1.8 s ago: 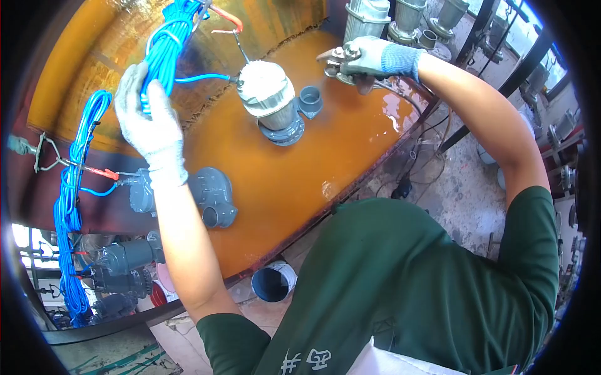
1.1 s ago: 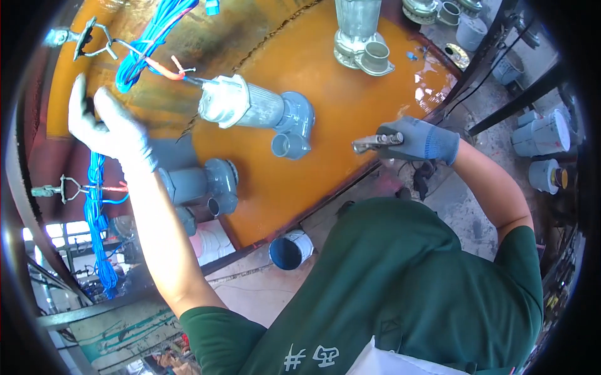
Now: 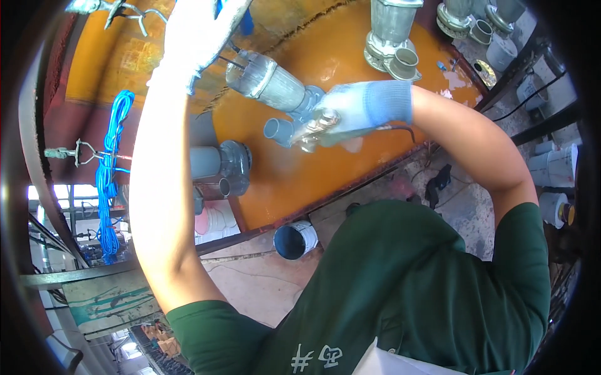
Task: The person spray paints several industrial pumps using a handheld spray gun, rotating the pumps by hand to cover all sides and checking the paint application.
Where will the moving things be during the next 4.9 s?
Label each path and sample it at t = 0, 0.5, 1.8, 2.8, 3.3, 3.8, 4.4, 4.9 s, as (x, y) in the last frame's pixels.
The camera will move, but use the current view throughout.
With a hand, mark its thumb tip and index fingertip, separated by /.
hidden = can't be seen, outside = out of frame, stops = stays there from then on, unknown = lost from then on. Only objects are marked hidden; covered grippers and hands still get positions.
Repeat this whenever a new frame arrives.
metal spray gun: (316, 128) (421, 109) (418, 152) (414, 135) (411, 129) (415, 121) (413, 118) (397, 154)
grey submersible pump: (277, 91) (289, 99) (303, 93) (306, 94) (289, 100) (279, 106) (272, 102) (268, 103)
coiled blue power cable: (235, 15) outside outside (204, 10) (174, 61) (156, 99) (152, 83) (156, 62)
left hand: outside outside outside (209, 7)/(199, 1) (158, 75)/(158, 54) (126, 112)/(130, 95) (127, 107)/(126, 102) (128, 123)/(120, 112)
right hand: (319, 143)/(324, 137) (422, 123)/(418, 112) (424, 163)/(422, 154) (412, 147)/(412, 143) (415, 138)/(408, 133) (416, 130)/(405, 115) (415, 136)/(410, 129) (399, 160)/(397, 154)

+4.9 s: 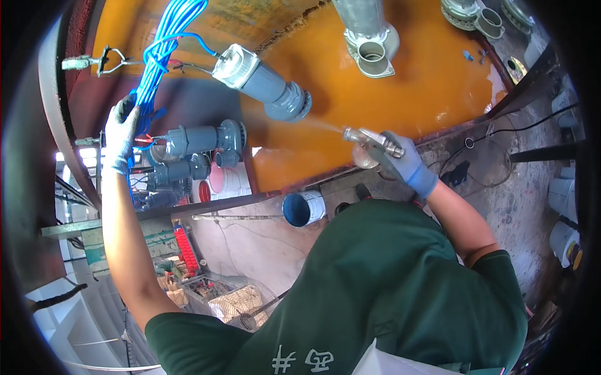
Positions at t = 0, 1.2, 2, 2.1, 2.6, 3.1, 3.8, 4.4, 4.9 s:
metal spray gun: (372, 143) (339, 183) (350, 180) (338, 191) (343, 174) (338, 184) (347, 172) (331, 181) (328, 185)
grey submersible pump: (263, 82) (267, 92) (265, 89) (265, 90) (261, 92) (251, 87) (245, 86) (252, 98) (252, 98)
coiled blue power cable: (160, 54) (169, 113) (157, 118) (158, 117) (155, 116) (145, 95) (141, 78) (145, 86) (145, 86)
left hand: (137, 107)/(132, 97) (144, 71)/(151, 64) (129, 120)/(125, 103) (129, 121)/(124, 104) (126, 124)/(126, 109) (123, 117)/(122, 107) (124, 97)/(128, 92) (248, 207)/(248, 206) (269, 244)/(268, 244)
right hand: (372, 151)/(373, 144) (339, 187)/(344, 183) (342, 193)/(348, 188) (338, 198)/(345, 192) (337, 185)/(342, 183) (337, 193)/(347, 186) (341, 184)/(349, 178) (336, 192)/(343, 180) (334, 188)/(342, 180)

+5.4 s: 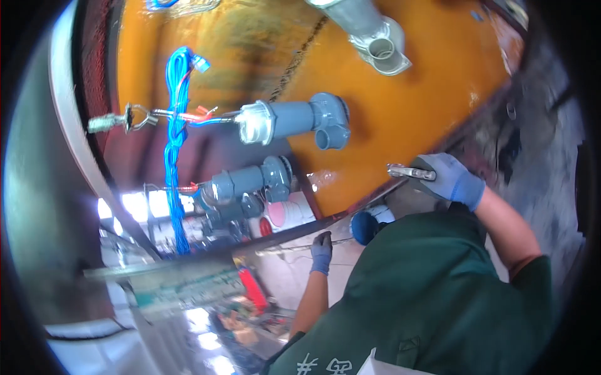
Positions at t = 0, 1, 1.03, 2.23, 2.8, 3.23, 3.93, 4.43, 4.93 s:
metal spray gun: (410, 172) (415, 137) (415, 138) (397, 170) (268, 142) (272, 156) (256, 129) (263, 118) (268, 113)
grey submersible pump: (292, 120) (292, 120) (292, 120) (292, 120) (289, 134) (298, 129) (286, 137) (278, 136) (284, 129)
coiled blue power cable: (177, 127) (177, 127) (177, 127) (177, 127) (188, 83) (201, 67) (196, 94) (191, 124) (197, 116)
left hand: (328, 235)/(327, 232) (223, 298)/(215, 305) (223, 295)/(215, 303) (257, 239)/(253, 232) (177, 96)/(167, 83) (188, 73)/(183, 71) (170, 119)/(174, 102) (163, 168)/(167, 153) (165, 172)/(168, 163)
right hand: (416, 180)/(420, 170) (409, 139)/(414, 137) (412, 140)/(417, 138) (402, 179)/(409, 169) (276, 169)/(289, 155) (279, 179)/(292, 172) (256, 141)/(269, 131) (259, 126)/(273, 115) (267, 123)/(271, 100)

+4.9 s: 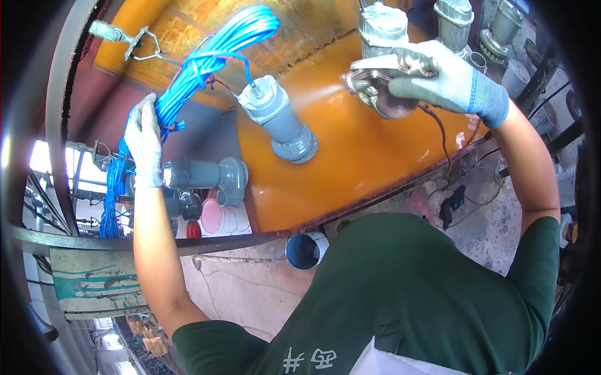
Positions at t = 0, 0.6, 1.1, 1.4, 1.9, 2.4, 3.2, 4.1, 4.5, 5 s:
metal spray gun: (387, 77) (374, 77) (364, 70) (399, 111) (405, 93) (374, 155) (396, 151) (312, 60) (355, 57) (365, 85)
grey submersible pump: (279, 119) (281, 121) (276, 125) (279, 121) (283, 117) (278, 123) (273, 125) (287, 123) (275, 128) (270, 131)
coiled blue power cable: (207, 62) (185, 112) (174, 107) (171, 103) (174, 101) (193, 101) (172, 105) (180, 78) (176, 73) (180, 63)
left hand: (149, 102)/(154, 95) (158, 118)/(159, 99) (160, 132)/(159, 117) (158, 133)/(158, 118) (163, 125)/(163, 113) (182, 106)/(184, 91) (159, 131)/(162, 117) (146, 125)/(145, 120) (141, 114)/(142, 112) (145, 103)/(144, 100)
right hand: (393, 83)/(388, 70) (380, 90)/(373, 63) (373, 82)/(362, 60) (401, 123)/(393, 110) (408, 115)/(406, 107) (381, 159)/(386, 140) (402, 165)/(402, 152) (330, 98)/(325, 76) (354, 69)/(343, 52) (369, 109)/(368, 106)

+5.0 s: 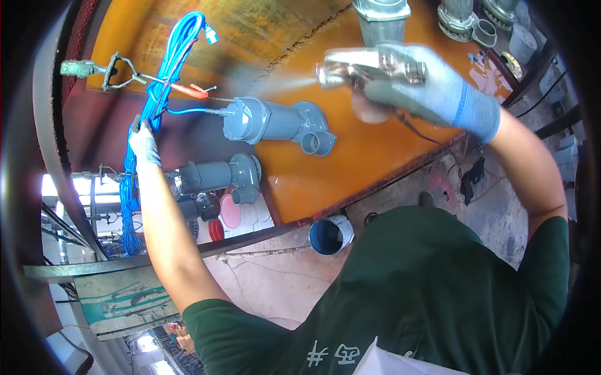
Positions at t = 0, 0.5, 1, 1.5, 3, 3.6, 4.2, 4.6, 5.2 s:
metal spray gun: (366, 71) (426, 116) (415, 157) (397, 141) (398, 84) (336, 30) (396, 47) (399, 121) (389, 120)
grey submersible pump: (276, 122) (284, 120) (286, 112) (272, 121) (286, 105) (281, 117) (288, 109) (282, 103) (274, 122)
coiled blue power cable: (171, 69) (165, 77) (162, 79) (156, 82) (188, 58) (180, 78) (183, 70) (186, 69) (176, 101)
left hand: (142, 118)/(140, 114) (147, 126)/(142, 123) (148, 136)/(138, 133) (143, 130)/(129, 127) (154, 88)/(162, 68) (140, 146)/(144, 124) (149, 152)/(142, 139) (156, 150)/(146, 135) (278, 204)/(259, 186)
right hand: (374, 101)/(374, 94) (426, 137)/(423, 126) (419, 168)/(422, 161) (399, 154)/(404, 149) (400, 99)/(401, 94) (363, 61)/(357, 37) (394, 62)/(389, 59) (402, 135)/(396, 125) (394, 143)/(384, 134)

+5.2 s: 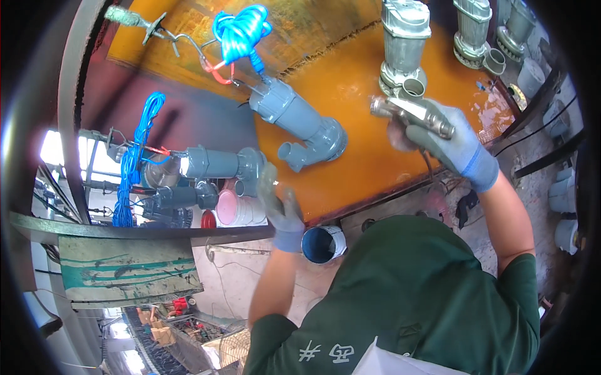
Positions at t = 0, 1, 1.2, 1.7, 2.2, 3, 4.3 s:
metal spray gun: (409, 114) (347, 121) (359, 86) (417, 163) (411, 202) (408, 130) (480, 181)
left hand: (289, 191)/(273, 171) (333, 263)/(331, 263) (339, 264)/(334, 262) (333, 264)/(330, 259) (329, 256)/(330, 255) (215, 141)/(186, 125) (326, 197)/(315, 186)
right hand: (413, 133)/(404, 126) (354, 135)/(364, 117) (368, 119)/(359, 95) (413, 177)/(415, 167) (408, 209)/(413, 201) (408, 144)/(410, 141) (476, 190)/(475, 185)

